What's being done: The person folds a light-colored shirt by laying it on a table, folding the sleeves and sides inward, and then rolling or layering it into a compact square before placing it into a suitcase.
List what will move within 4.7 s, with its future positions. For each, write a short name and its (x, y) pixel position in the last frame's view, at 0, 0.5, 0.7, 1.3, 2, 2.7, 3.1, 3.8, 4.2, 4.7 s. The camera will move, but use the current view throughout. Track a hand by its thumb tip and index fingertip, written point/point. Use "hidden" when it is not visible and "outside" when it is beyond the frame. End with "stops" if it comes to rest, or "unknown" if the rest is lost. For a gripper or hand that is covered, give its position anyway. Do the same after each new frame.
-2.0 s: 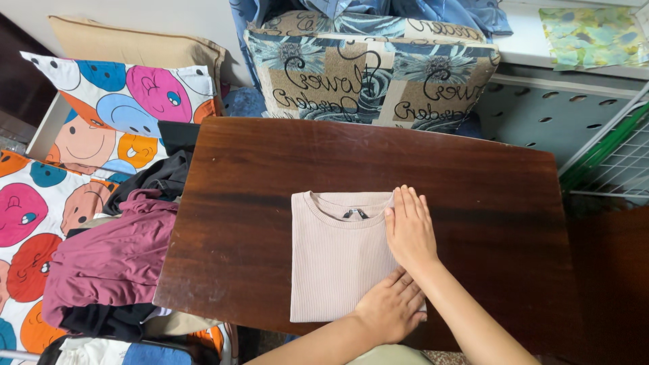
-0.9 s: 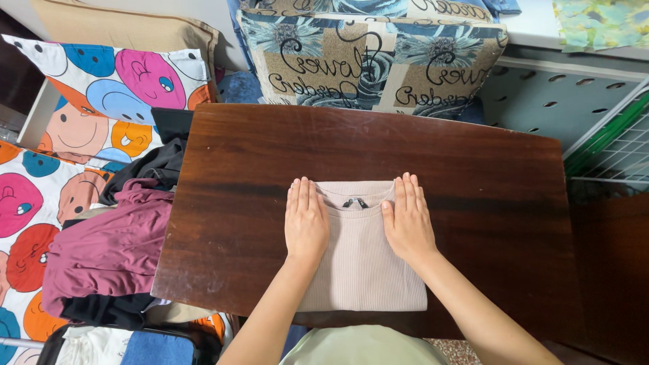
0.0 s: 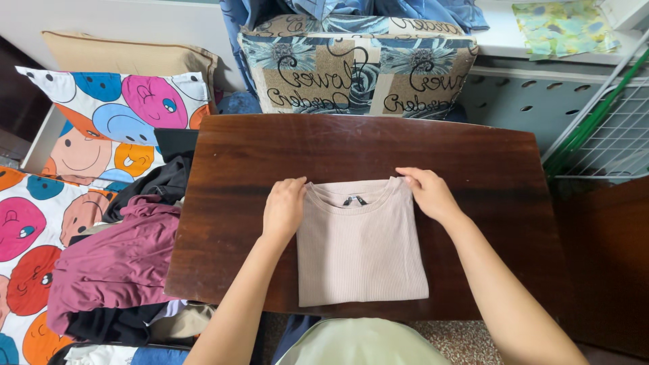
pale pink ribbed shirt: (360, 243) (361, 246) (362, 248) (357, 248) (355, 187) (364, 192) stops
left hand: (303, 188)/(302, 180) (310, 189)/(299, 187) (312, 191)/(295, 189) (301, 186)/(290, 196) (301, 146)/(293, 140) (314, 267)/(319, 243) (349, 184)/(343, 158) (343, 213)/(327, 189) (342, 222)/(324, 199) (310, 229)/(293, 217)
right hand: (407, 179)/(401, 171) (398, 185)/(408, 184) (397, 185)/(408, 184) (395, 178)/(405, 175) (407, 136)/(408, 133) (429, 241)/(423, 232) (366, 178)/(364, 158) (387, 208)/(388, 182) (393, 218)/(396, 196) (443, 217)/(443, 208)

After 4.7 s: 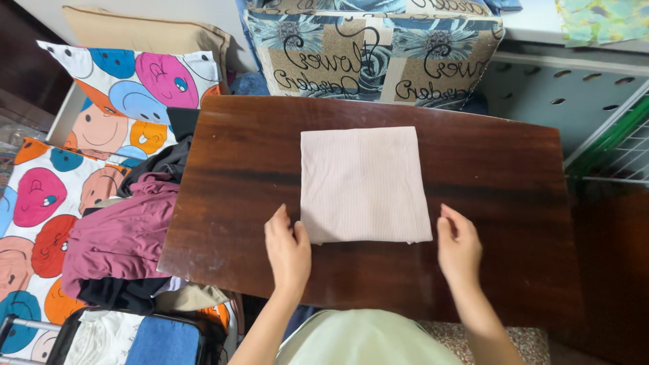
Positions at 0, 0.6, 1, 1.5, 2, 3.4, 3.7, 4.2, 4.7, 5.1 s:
pale pink ribbed shirt: (363, 186) (361, 192) (363, 199) (364, 207) (367, 243) (379, 293) (385, 335) (360, 364) outside outside
left hand: (301, 221)/(285, 207) (309, 229)/(298, 235) (312, 232)/(314, 226) (317, 255)/(320, 231) (297, 186)/(304, 188) (322, 276)/(319, 263) (320, 323)/(317, 306) outside/(285, 351) outside outside
right hand: (443, 218)/(444, 208) (414, 233)/(428, 243) (422, 242)/(427, 226) (421, 253)/(427, 231) (436, 179)/(437, 185) (430, 269)/(427, 256) (438, 301)/(431, 284) (404, 314)/(394, 299) (313, 326)/(310, 315) (211, 350)/(214, 339)

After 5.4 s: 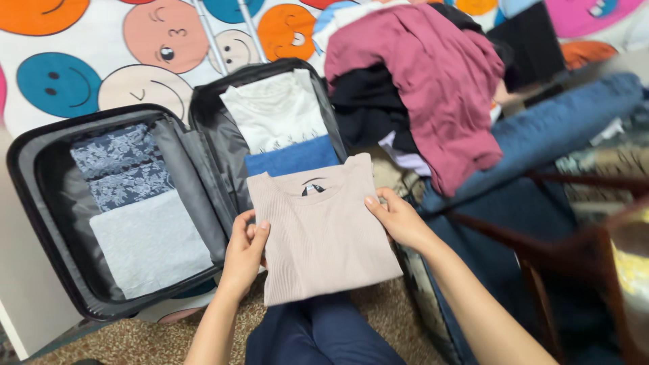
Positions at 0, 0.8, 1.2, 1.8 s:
pale pink ribbed shirt: (321, 232) (265, 101) (256, 92) (249, 103)
left hand: (266, 225)/(261, 215) (222, 112)/(215, 105) (214, 99)/(204, 98) (230, 96)/(206, 81)
right hand: (366, 202)/(368, 203) (298, 80)/(304, 73) (298, 75)/(300, 60) (257, 89)/(262, 62)

